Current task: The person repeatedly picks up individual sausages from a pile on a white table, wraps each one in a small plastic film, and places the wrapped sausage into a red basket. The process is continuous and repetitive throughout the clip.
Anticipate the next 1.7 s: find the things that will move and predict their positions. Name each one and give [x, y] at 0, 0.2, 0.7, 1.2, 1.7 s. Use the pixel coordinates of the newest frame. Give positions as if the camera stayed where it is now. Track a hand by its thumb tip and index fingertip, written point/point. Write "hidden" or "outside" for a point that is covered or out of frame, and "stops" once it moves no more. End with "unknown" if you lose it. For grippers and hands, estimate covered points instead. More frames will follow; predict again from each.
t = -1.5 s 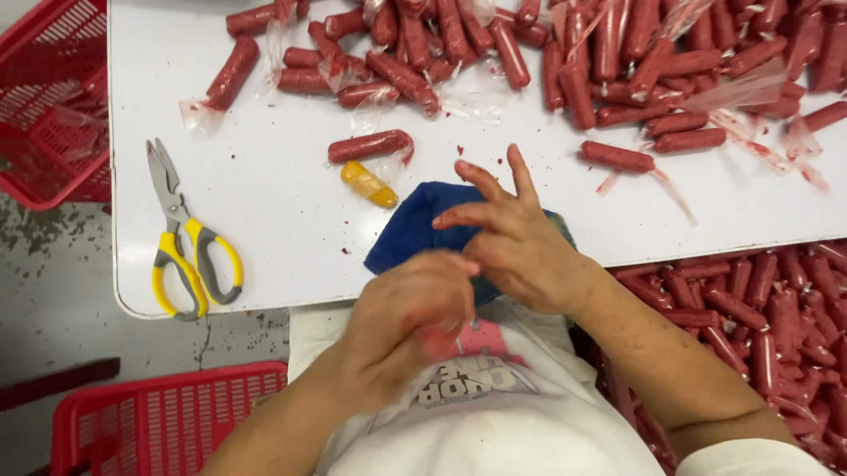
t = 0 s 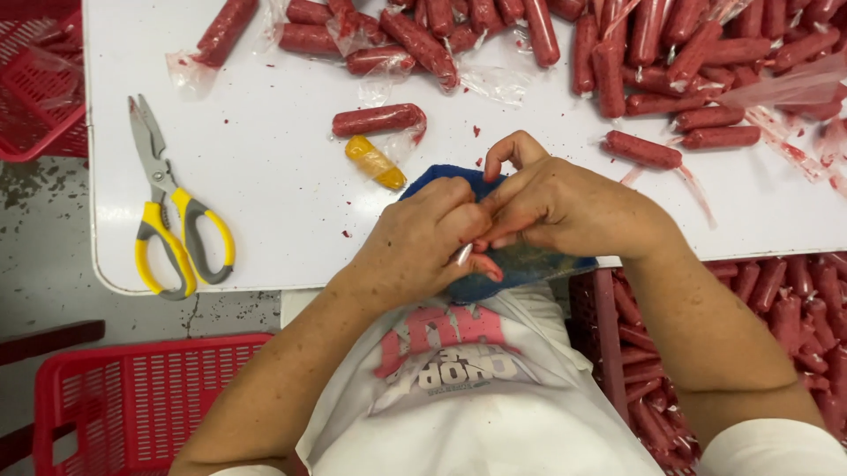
red sausage in plastic film: [474, 243] [480, 230] [512, 264] [780, 60] [780, 60]
red sausage in plastic film: [484, 12] [484, 12] [484, 12] outside [474, 179]
left hand: [503, 261]/[474, 231] [505, 241]/[484, 218] [521, 222]/[525, 220] [520, 23]/[474, 7] [500, 187]/[475, 110]
right hand: [495, 248]/[477, 242] [483, 212]/[484, 204] [515, 262]/[498, 224] [635, 98]/[629, 88] [488, 156]/[468, 173]

